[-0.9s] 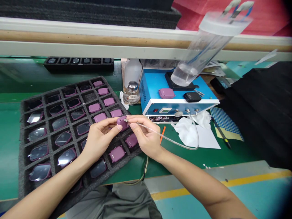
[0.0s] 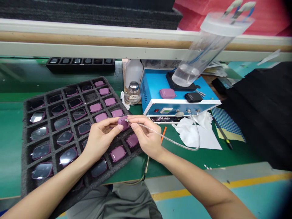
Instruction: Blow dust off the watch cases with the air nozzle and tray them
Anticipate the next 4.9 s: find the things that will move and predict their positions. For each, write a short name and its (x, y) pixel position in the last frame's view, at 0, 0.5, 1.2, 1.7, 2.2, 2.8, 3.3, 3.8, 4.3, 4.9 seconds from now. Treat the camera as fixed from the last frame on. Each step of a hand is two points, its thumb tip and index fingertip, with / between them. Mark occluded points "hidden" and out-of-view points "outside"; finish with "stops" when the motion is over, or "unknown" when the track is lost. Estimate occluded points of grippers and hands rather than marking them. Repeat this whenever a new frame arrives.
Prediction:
purple watch case: (123, 123) (90, 99) stops
purple watch case: (86, 88) (96, 99) (113, 116) (120, 128) (117, 125) (116, 125) (118, 124) (119, 122) stops
left hand: (126, 127)/(123, 120) (88, 96)/(93, 95) (112, 113)/(112, 109) (125, 130)/(120, 122) (123, 126)/(119, 120) stops

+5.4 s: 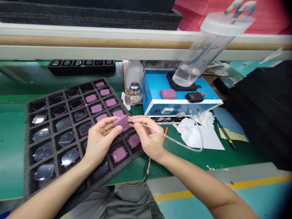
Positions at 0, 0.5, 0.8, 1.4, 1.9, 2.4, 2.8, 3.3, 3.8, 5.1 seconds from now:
air nozzle with clear hose: (132, 122) (132, 122) (132, 122) (130, 126) (131, 129) (132, 126) (132, 124) stops
purple watch case: (121, 123) (121, 123) (121, 123) (88, 90) stops
purple watch case: (101, 170) (101, 170) (101, 170) (101, 170) (101, 170) (122, 128) (120, 123) stops
left hand: (126, 128)/(119, 119) (126, 128)/(119, 119) (126, 128)/(119, 119) (87, 88)/(87, 86) (103, 177)/(104, 171) (126, 134)/(121, 125) (124, 128)/(119, 116) (126, 129)/(117, 123) stops

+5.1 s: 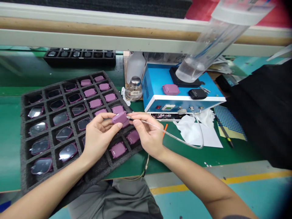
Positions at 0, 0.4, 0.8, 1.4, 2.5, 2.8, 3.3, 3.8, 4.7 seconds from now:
air nozzle with clear hose: (131, 118) (131, 118) (131, 118) (131, 118) (131, 118) (131, 118) (131, 125) (130, 128) (130, 122)
purple watch case: (120, 119) (120, 119) (120, 119) (120, 119) (120, 119) (120, 119) (107, 134) (98, 162) (98, 162)
purple watch case: (90, 142) (90, 142) (90, 142) (90, 142) (90, 142) (90, 142) (90, 142) (90, 144) (119, 122)
left hand: (125, 124)/(116, 117) (125, 124)/(116, 118) (125, 124)/(117, 117) (125, 124)/(116, 117) (126, 124)/(117, 117) (125, 124)/(116, 117) (109, 142)/(108, 132) (94, 150)/(97, 142) (123, 124)/(115, 123)
right hand: (135, 121)/(131, 120) (135, 122)/(131, 119) (135, 121)/(131, 120) (135, 122)/(131, 120) (135, 121)/(131, 120) (135, 121)/(131, 120) (137, 125)/(134, 123) (134, 127)/(132, 124) (136, 124)/(133, 122)

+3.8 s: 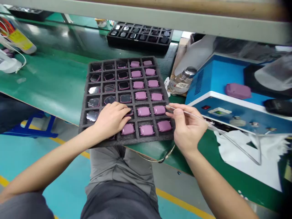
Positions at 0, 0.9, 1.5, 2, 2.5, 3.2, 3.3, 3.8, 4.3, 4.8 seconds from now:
air nozzle with clear hose: (170, 108) (174, 103) (174, 103) (173, 102) stops
purple watch case: (127, 111) (163, 99) (163, 99) (163, 99) (164, 96) (163, 97) stops
left hand: (128, 117)/(130, 112) (166, 103)/(156, 100) (166, 103)/(156, 101) (167, 104)/(155, 100) stops
right hand: (177, 109)/(173, 106) (179, 107)/(177, 103) (179, 107)/(177, 103) (179, 107)/(176, 104) (179, 104)/(174, 102) (179, 104)/(174, 101) (179, 104)/(174, 101) stops

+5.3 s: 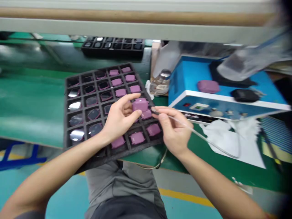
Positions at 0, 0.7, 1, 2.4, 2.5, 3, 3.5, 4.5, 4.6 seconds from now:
air nozzle with clear hose: (156, 112) (151, 117) (152, 114) (153, 110) stops
purple watch case: (141, 106) (109, 122) stops
purple watch case: (108, 109) (108, 109) (123, 107) (141, 108) stops
left hand: (141, 112)/(137, 98) (110, 113)/(113, 109) (126, 108)/(127, 105) (147, 112)/(140, 104) (146, 112)/(140, 105) (148, 113)/(140, 105) (146, 110)/(139, 103) stops

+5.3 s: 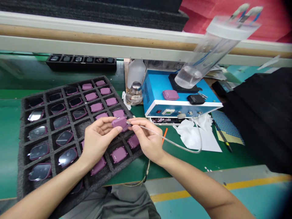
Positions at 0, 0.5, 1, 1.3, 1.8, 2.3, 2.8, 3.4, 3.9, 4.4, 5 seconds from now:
air nozzle with clear hose: (130, 123) (130, 124) (132, 127) (130, 131) (129, 130) (134, 124) stops
purple watch case: (120, 123) (119, 124) (119, 123) (85, 133) (84, 128) stops
purple watch case: (79, 113) (79, 113) (79, 113) (79, 113) (79, 112) (122, 121) stops
left hand: (125, 128)/(117, 120) (125, 128)/(117, 120) (118, 128)/(113, 121) (82, 133)/(84, 127) (80, 116)/(81, 112) (128, 124)/(120, 119) (127, 123)/(118, 122) stops
right hand: (134, 126)/(130, 125) (134, 126)/(130, 125) (135, 130)/(132, 128) (133, 133)/(131, 131) (133, 132)/(131, 129) (139, 127)/(135, 124) (138, 126)/(136, 123) (138, 127)/(135, 124) (137, 126)/(135, 124) stops

